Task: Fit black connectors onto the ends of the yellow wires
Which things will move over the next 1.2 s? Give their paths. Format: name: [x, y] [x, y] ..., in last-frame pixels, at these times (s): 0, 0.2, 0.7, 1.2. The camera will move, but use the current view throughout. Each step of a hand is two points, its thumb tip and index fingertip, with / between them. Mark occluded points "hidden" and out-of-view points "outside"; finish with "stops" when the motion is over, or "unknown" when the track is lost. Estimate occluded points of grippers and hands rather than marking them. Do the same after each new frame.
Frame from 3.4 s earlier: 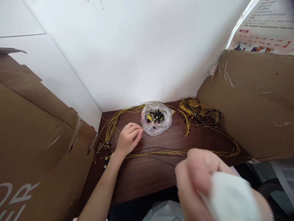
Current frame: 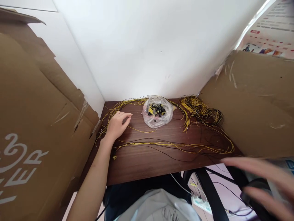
single yellow wire: [137, 130] [137, 130] [137, 130] [129, 120]
left hand: [130, 118]/[133, 117] [131, 120]/[135, 119] [119, 120]/[121, 112] [120, 120]/[119, 113]

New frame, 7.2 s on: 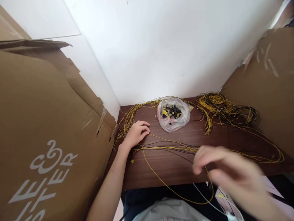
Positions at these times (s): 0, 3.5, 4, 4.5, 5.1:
single yellow wire: hidden [219, 144] [219, 144] [231, 151] [230, 151]
left hand: [149, 132]/[150, 134] [150, 130]/[152, 131] [150, 132]/[151, 134] [151, 130]/[152, 131] [171, 142]/[172, 142]

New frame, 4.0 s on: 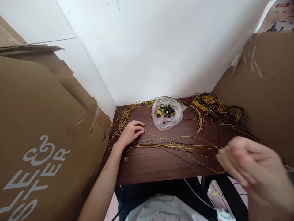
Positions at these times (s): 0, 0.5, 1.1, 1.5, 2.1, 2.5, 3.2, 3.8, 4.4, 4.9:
single yellow wire: [204, 141] [218, 149] [218, 149] [219, 146] [220, 149] [217, 151] [218, 157] [214, 155] [232, 136] [261, 124]
left hand: [144, 131]/[145, 133] [145, 130]/[146, 131] [164, 141]/[165, 141] [164, 137]/[164, 139] [162, 138]/[162, 139] [155, 139]/[156, 141] [158, 139]/[157, 140] [158, 139]/[157, 140] stops

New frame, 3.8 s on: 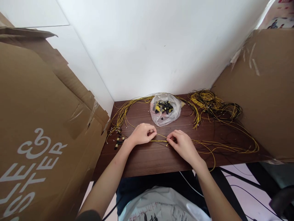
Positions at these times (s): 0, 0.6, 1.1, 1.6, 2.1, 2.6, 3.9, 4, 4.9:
single yellow wire: [209, 149] [227, 132] [254, 120] [221, 92] [206, 110] [212, 120] [217, 116] stops
left hand: [156, 134]/[155, 136] [156, 134]/[155, 136] [157, 132]/[156, 134] [156, 130]/[159, 128] [157, 138]/[157, 139] [154, 126]/[156, 117] [156, 109]/[157, 108] [156, 109]/[157, 108] [155, 113]/[157, 117]
right hand: [169, 138]/[169, 141] [238, 140]/[240, 139] [259, 131]/[263, 129] [219, 91]/[218, 93] [207, 110]/[208, 111] [167, 126]/[159, 128] [159, 130]/[160, 129] stops

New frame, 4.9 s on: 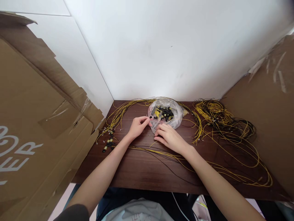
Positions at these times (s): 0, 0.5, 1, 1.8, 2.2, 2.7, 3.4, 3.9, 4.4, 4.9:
small black connector: [151, 117] [129, 99] [122, 98] [144, 98] [144, 96] [143, 97] [145, 101] [155, 116] [156, 122] [158, 123]
left hand: [151, 119]/[153, 124] [130, 101]/[135, 100] [125, 97]/[128, 93] [146, 100]/[145, 96] [146, 98]/[147, 95] [144, 99]/[146, 96] [145, 102]/[148, 100] [153, 114]/[154, 120] [156, 123]/[157, 128] [158, 125]/[158, 128]
right hand: [155, 138]/[156, 137] [161, 135]/[158, 138] [164, 133]/[160, 137] [161, 137]/[153, 146] [161, 135]/[155, 143] [157, 141]/[151, 150] [159, 141]/[151, 149] [168, 126]/[169, 122] unknown

